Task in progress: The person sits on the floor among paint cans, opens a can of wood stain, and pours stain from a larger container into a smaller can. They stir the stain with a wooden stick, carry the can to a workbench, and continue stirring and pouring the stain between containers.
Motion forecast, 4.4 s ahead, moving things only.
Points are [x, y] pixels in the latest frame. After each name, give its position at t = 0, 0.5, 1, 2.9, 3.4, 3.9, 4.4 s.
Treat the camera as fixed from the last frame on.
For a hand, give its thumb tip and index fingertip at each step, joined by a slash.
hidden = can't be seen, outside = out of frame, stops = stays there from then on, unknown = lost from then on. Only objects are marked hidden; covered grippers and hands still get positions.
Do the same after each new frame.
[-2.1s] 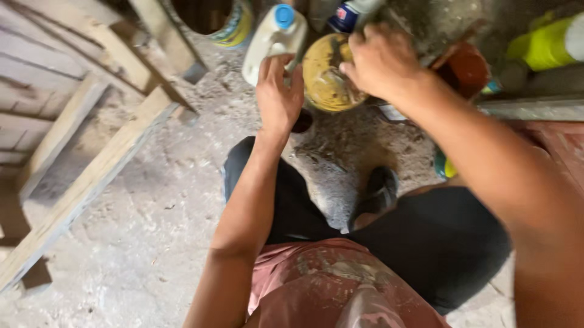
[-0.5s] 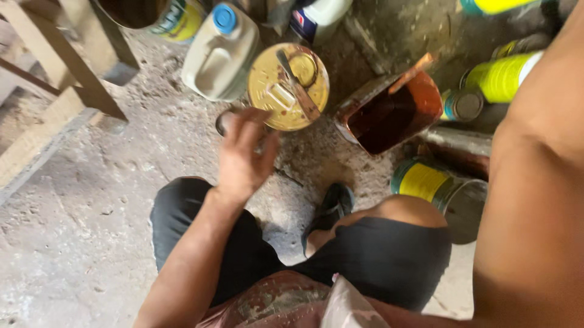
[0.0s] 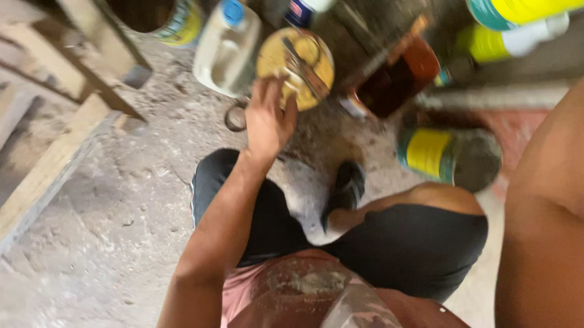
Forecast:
green and yellow can with clean gold top: [473, 69] [468, 208] [373, 182] [385, 171] [379, 171] [367, 162] [345, 158]
small round gold metal cap: hidden hidden [387, 166] [391, 160] [388, 154] [379, 145] [359, 149]
metal prying tool with wooden handle: [305, 69] [305, 69] hidden hidden [461, 153] [429, 151] [405, 150]
left hand: [291, 94]/[286, 76] [353, 95]/[353, 73] [255, 122]/[254, 111] [184, 140]/[144, 129] [364, 179]/[381, 166] [380, 172]/[367, 168] [342, 184]/[352, 173]

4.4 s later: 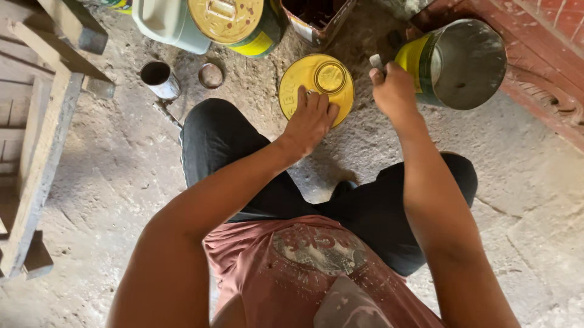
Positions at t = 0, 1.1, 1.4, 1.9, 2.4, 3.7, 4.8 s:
green and yellow can with clean gold top: [316, 91] outside outside [444, 44] [385, 100] [307, 86] [305, 96]
metal prying tool with wooden handle: [378, 67] hidden hidden hidden hidden [391, 47] [378, 130]
left hand: [323, 123]/[329, 107] [309, 77]/outside [296, 85]/outside [302, 64]/outside [272, 83]/[263, 10] [324, 132]/[328, 97] [318, 99]/[321, 81]
right hand: [375, 71]/[384, 77] outside outside/[456, 2] [494, 16]/[470, 20] [454, 46]/[435, 49] [381, 48]/[389, 57] [351, 103]/[353, 102]

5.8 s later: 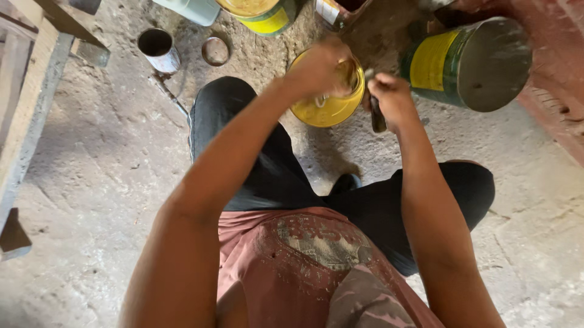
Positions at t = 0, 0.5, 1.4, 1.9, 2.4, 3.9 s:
green and yellow can with clean gold top: [325, 87] [325, 87] [327, 82] [325, 81] [401, 39] [472, 27]
small round gold metal cap: [343, 73] [311, 43] outside stops
metal prying tool with wooden handle: [375, 103] [375, 116] [351, 121] stops
right hand: [369, 80]/[364, 86] [366, 88]/[368, 90] [376, 66]/[383, 55] [396, 58]/[402, 51] [451, 77]/[449, 55] [532, 54]/[496, 65]

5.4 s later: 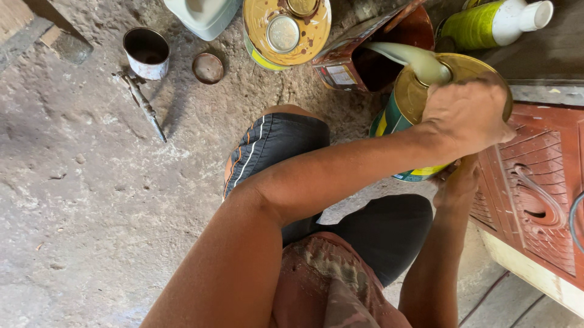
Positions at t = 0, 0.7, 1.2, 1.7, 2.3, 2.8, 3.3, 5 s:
green and yellow can with clean gold top: [438, 117] [435, 102] [431, 109] [402, 108] [372, 100] [412, 112] [337, 132] [323, 133]
left hand: [507, 134]/[483, 98] [479, 129]/[488, 109] [436, 166]/[466, 137] [394, 157]/[422, 121] [342, 152]/[376, 125] [368, 170]/[407, 145] [314, 165]/[339, 152] unknown
right hand: [474, 149]/[448, 151] [458, 154]/[449, 135] [504, 118]/[489, 83] [450, 61]/[434, 39] [399, 62]/[393, 34] [387, 54]/[377, 24] unknown

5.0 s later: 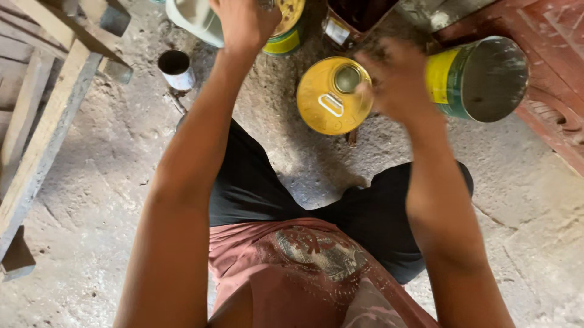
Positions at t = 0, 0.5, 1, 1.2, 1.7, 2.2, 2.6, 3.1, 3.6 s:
green and yellow can with clean gold top: [335, 96] [335, 96] [336, 98] [336, 99] [339, 104] [334, 110] [335, 110] [336, 108] [440, 1]
small round gold metal cap: hidden [339, 64] [347, 80] [347, 80] [352, 91] [352, 92] [352, 94] [352, 95] outside
right hand: [359, 92]/[362, 61] [354, 99]/[362, 87] [350, 82]/[375, 61] [349, 81]/[374, 61] [351, 87]/[366, 89] [363, 48]/[380, 38] [397, 39]/[413, 33] unknown

